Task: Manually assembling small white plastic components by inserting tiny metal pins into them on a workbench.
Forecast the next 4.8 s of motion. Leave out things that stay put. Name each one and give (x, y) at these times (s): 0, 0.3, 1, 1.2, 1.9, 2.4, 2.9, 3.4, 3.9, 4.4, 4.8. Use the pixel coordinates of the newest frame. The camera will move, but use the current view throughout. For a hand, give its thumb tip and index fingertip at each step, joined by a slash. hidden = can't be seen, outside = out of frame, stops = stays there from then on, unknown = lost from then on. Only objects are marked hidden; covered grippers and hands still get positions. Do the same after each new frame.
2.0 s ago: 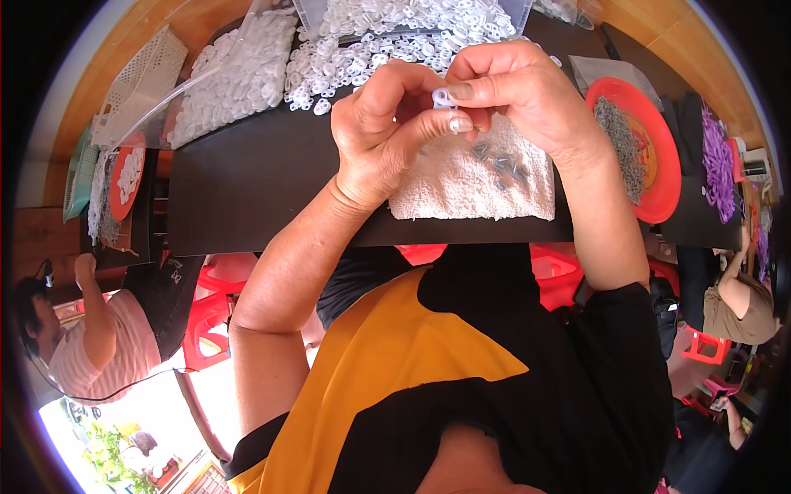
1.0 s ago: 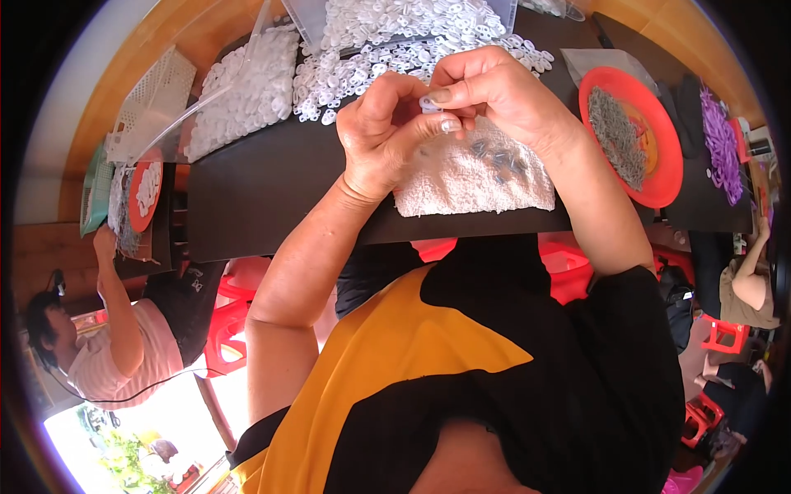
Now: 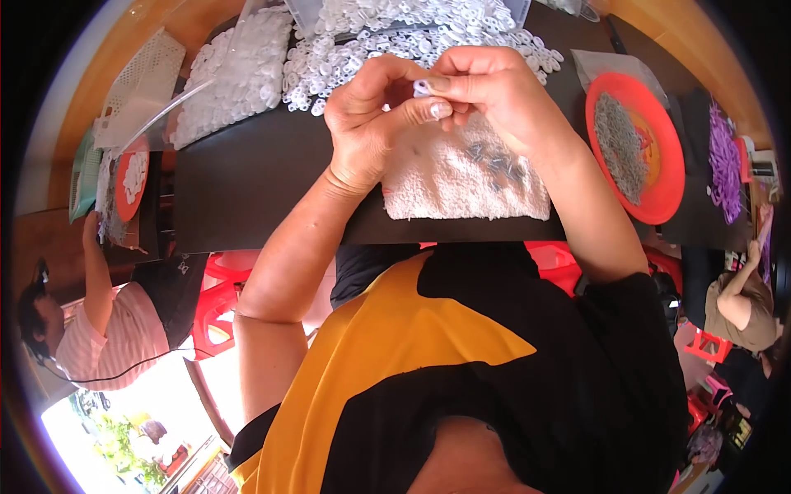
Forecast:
small white oval plastic half-shell: (423, 86) (423, 70) hidden hidden (418, 94) (418, 94) (418, 94) hidden hidden hidden hidden
small white oval plastic half-shell: hidden hidden hidden hidden hidden (529, 54) (520, 51) (435, 59) (426, 62) (423, 63) (433, 75)
white oval plastic base with metal pins: hidden (420, 80) (400, 75) (412, 74) hidden hidden hidden hidden hidden (421, 75) (435, 88)
left hand: (443, 102)/(431, 80) (420, 88)/(417, 79) (398, 80)/(405, 84) (407, 81)/(410, 84) (404, 77)/(407, 81) (411, 75)/(412, 76) (410, 77)/(413, 73) (407, 70)/(408, 66) (405, 71)/(407, 69) (414, 75)/(410, 68) (437, 97)/(426, 61)
right hand: (433, 79)/(429, 93) (436, 68)/(432, 79) (449, 60)/(440, 59) (441, 69)/(436, 72) (456, 79)/(454, 67) (537, 52)/(525, 46) (521, 52)/(519, 45) (437, 57)/(434, 52) (434, 59)/(426, 53) (437, 61)/(422, 54) (445, 67)/(431, 51)

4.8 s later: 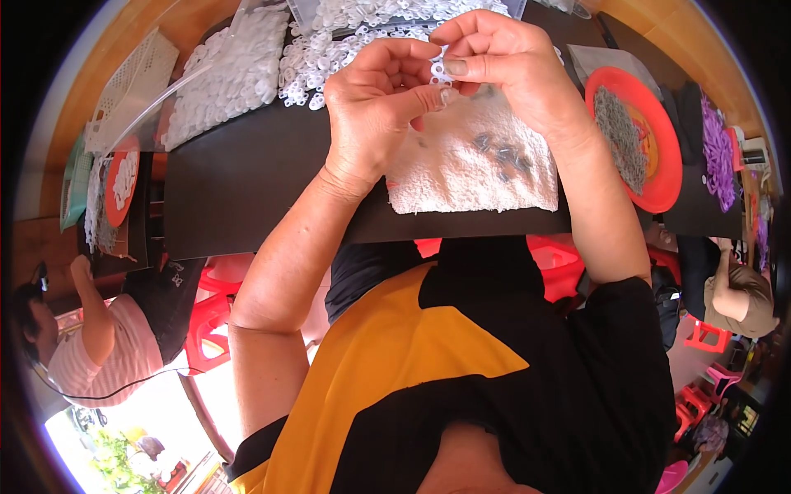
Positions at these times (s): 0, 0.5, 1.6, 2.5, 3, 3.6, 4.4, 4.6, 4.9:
small white oval plastic half-shell: (439, 65) (440, 67) (434, 88) (430, 84) (427, 97) (423, 93) (428, 69) (428, 79) (427, 92)
white oval plastic base with metal pins: (441, 79) (441, 82) (438, 95) (433, 95) (429, 104) (425, 100) hidden hidden hidden
left hand: (443, 88)/(432, 52) (449, 89)/(437, 57) (459, 108)/(439, 82) (458, 105)/(433, 79) (456, 117)/(428, 93) (441, 111)/(417, 85) (419, 81)/(422, 81) stops
right hand: (453, 57)/(436, 42) (457, 65)/(450, 71) (452, 78)/(446, 97) (450, 75)/(439, 89) (442, 85)/(444, 104) (442, 76)/(435, 90) (438, 70)/(439, 68) (437, 76)/(437, 76) (439, 75)/(438, 79)

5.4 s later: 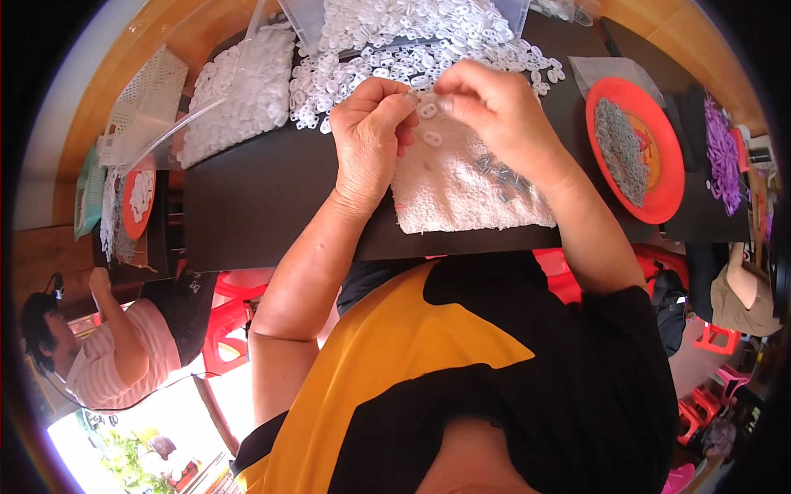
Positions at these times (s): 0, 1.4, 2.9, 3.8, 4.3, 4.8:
small white oval plastic half-shell: hidden (555, 75) (434, 82) (441, 97) (438, 104) (440, 94)
left hand: (407, 97)/(415, 101) (427, 106)/(427, 107) (414, 92)/(414, 94) (443, 116)/(439, 84) (437, 118)/(438, 91) (446, 114)/(438, 84)
right hand: (449, 107)/(446, 101) (559, 74)/(557, 64) (447, 80)/(433, 70) (460, 90)/(440, 70) (451, 95)/(440, 83) (456, 88)/(451, 101)

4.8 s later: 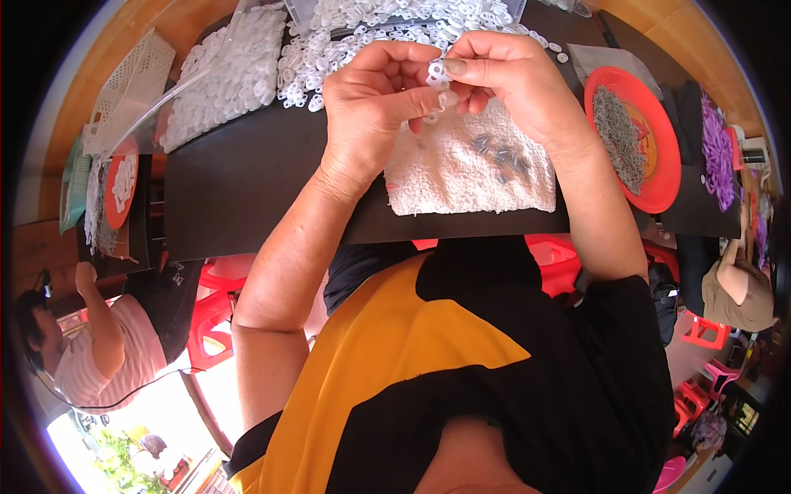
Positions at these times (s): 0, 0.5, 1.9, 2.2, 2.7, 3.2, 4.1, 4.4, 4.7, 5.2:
small white oval plastic half-shell: (436, 69) (438, 72) (441, 91) (440, 86) (440, 73) (445, 79) (432, 94) (445, 84) (426, 79) hidden
white oval plastic base with metal pins: (438, 80) (440, 80) (446, 103) (444, 98) (442, 84) (448, 92) (434, 98) (445, 93) (427, 84) hidden
left hand: (442, 90)/(434, 59) (441, 89)/(433, 59) (462, 122)/(441, 80) (461, 119)/(437, 73) (452, 96)/(435, 87) (459, 111)/(443, 71) (454, 110)/(435, 86) (463, 110)/(441, 77) (436, 89)/(418, 73) (182, 36)/(161, 24)
right hand: (454, 63)/(448, 78) (452, 65)/(451, 82) (452, 81)/(471, 108) (451, 77)/(455, 99) (454, 68)/(453, 87) (460, 72)/(461, 94) (449, 83)/(447, 108) (460, 66)/(452, 87) (458, 65)/(453, 88) (481, 69)/(474, 66)

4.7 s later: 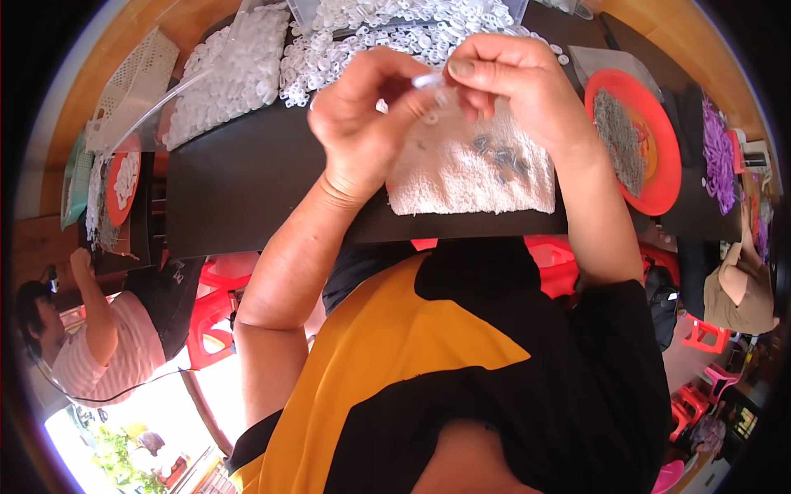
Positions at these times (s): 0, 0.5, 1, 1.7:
left hand: (438, 90)/(420, 73) (187, 34)/(166, 22) (448, 85)/(446, 92) (453, 89)/(455, 101)
right hand: (460, 65)/(454, 89) (483, 71)/(476, 67) (483, 88)/(479, 84) (495, 85)/(494, 79)

